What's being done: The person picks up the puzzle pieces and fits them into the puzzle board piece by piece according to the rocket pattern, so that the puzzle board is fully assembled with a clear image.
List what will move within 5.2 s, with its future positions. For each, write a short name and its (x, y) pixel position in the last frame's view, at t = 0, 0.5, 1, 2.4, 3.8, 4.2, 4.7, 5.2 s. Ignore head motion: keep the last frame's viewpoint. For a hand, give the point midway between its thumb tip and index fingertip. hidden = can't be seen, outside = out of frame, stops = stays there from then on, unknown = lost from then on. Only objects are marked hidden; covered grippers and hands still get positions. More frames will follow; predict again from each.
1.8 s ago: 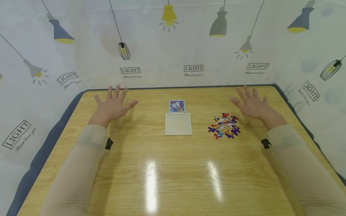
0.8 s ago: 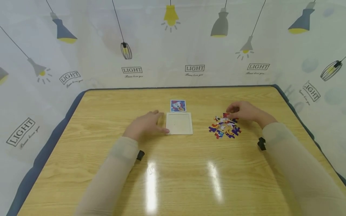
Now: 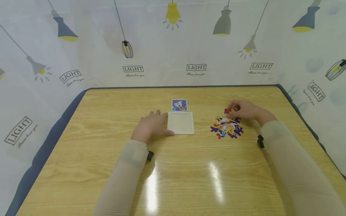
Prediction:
red corner puzzle piece: (228, 111) (227, 111) (208, 112) (174, 116) stops
right hand: (224, 112) (223, 113) (206, 114) (173, 117) (210, 98) (227, 101) (233, 112) (234, 117)

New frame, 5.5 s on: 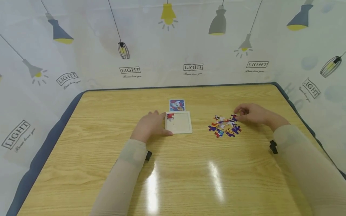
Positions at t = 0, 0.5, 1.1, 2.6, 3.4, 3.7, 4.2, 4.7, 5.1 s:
white, red and blue edge puzzle piece: (228, 121) (228, 121) (228, 121) (229, 120) (217, 111) (203, 109) (185, 111) (178, 115) (177, 115)
right hand: (232, 115) (232, 114) (232, 115) (227, 120) (217, 113) (204, 111) (187, 113) (180, 115) (179, 116)

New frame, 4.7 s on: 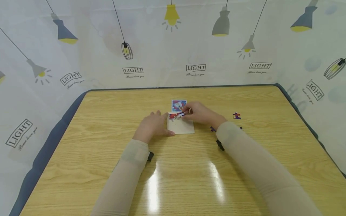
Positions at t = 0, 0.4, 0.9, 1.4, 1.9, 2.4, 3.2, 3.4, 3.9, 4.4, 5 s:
right hand: (182, 116) (182, 117) (181, 117) (186, 107) (197, 105) (216, 104) (231, 118) (229, 119) (226, 119) (229, 120) (235, 128)

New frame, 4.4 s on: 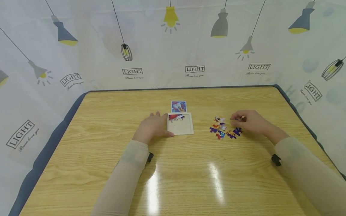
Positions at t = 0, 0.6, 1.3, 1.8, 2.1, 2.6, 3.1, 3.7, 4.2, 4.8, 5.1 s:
dark blue corner puzzle piece: (237, 131) (237, 130) (239, 128) (240, 128) (238, 128) (218, 127) (189, 119) (186, 117) stops
right hand: (228, 121) (234, 129) (236, 128) (237, 128) (234, 128) (216, 128) (188, 120) (185, 118) stops

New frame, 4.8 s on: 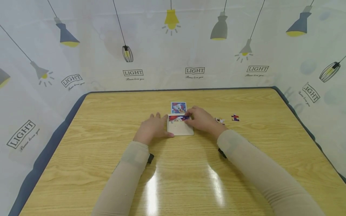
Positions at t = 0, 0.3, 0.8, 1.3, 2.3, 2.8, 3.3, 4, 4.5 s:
right hand: (184, 119) (184, 119) (185, 119) (193, 126) (224, 117) (225, 117) (226, 117) (232, 114) (232, 116)

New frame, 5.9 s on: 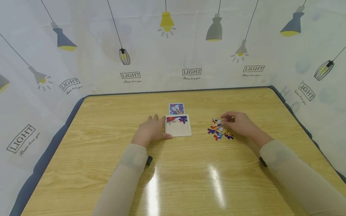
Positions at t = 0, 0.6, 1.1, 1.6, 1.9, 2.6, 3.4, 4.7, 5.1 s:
white and lavender puzzle piece: (220, 127) (221, 125) (222, 124) (222, 125) (222, 125) (221, 125) (217, 124) (170, 124) (170, 124)
right hand: (220, 120) (218, 126) (219, 123) (219, 125) (220, 125) (220, 126) (215, 126) (171, 124) (172, 125)

